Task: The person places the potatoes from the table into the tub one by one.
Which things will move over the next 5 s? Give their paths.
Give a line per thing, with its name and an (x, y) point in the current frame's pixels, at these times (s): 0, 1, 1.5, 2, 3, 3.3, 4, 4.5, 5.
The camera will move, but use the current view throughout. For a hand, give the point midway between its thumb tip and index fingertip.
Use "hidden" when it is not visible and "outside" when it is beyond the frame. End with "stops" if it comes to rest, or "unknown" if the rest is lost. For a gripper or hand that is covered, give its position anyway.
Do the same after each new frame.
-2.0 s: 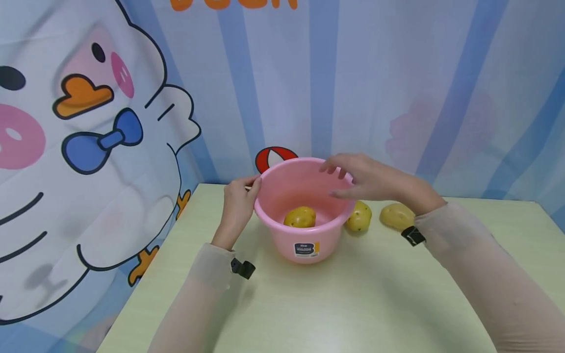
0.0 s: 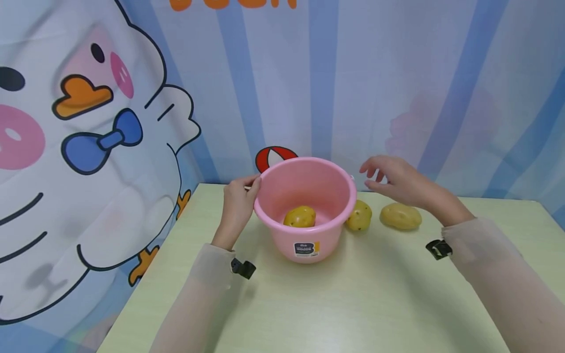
right hand: (355, 179) (355, 194) (346, 200) (341, 199) (337, 212) stops

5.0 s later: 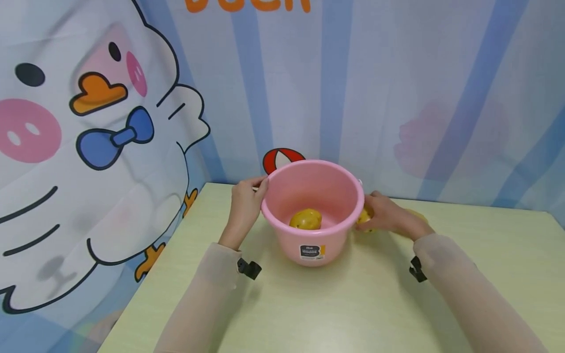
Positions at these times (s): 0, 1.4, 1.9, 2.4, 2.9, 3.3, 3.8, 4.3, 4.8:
yellow potato with dark spots: (365, 218) (383, 214) (388, 206) (391, 195) (379, 180) (363, 174) (349, 179) (345, 179) (341, 178)
right hand: (346, 214) (364, 214) (367, 208) (369, 199) (358, 186) (346, 180) (334, 183) (330, 184) (325, 183)

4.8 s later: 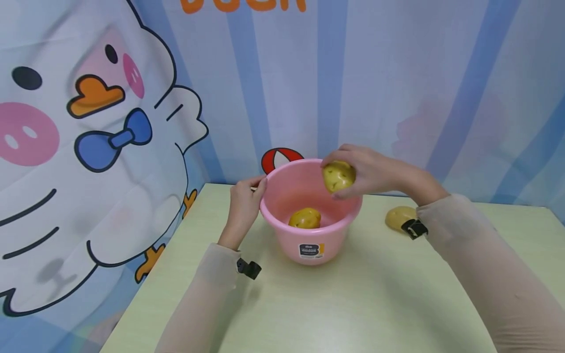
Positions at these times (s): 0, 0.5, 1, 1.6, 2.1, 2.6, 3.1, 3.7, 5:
yellow potato with dark spots: (339, 176) (333, 177) (325, 215) stops
right hand: (324, 182) (319, 182) (320, 180) (327, 182) (337, 179) (350, 176) (362, 180) (377, 194) (387, 206)

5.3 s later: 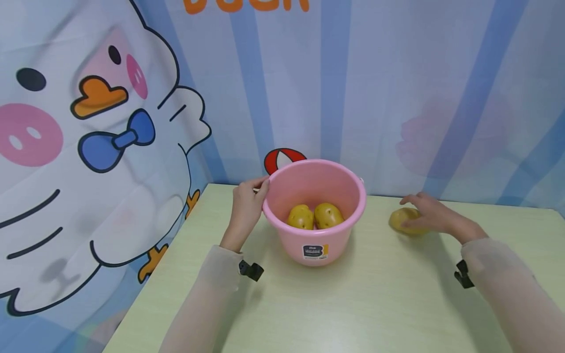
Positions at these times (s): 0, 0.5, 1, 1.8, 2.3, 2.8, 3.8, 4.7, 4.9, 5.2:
pale oval potato: (409, 221) (407, 220) (406, 219) (410, 216) (413, 212) (414, 209) (412, 196) (398, 180) (389, 176) (371, 172)
right hand: (390, 211) (389, 215) (389, 215) (394, 212) (398, 210) (397, 207) (395, 197) (380, 182) (372, 179) (356, 177)

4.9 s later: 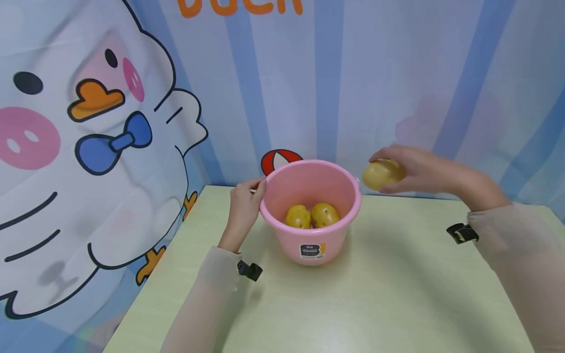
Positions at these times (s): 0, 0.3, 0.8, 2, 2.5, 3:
pale oval potato: (383, 175) (365, 171) (339, 174) (320, 223) stops
right hand: (367, 178) (351, 176) (328, 179) (319, 180) (327, 178) (351, 183)

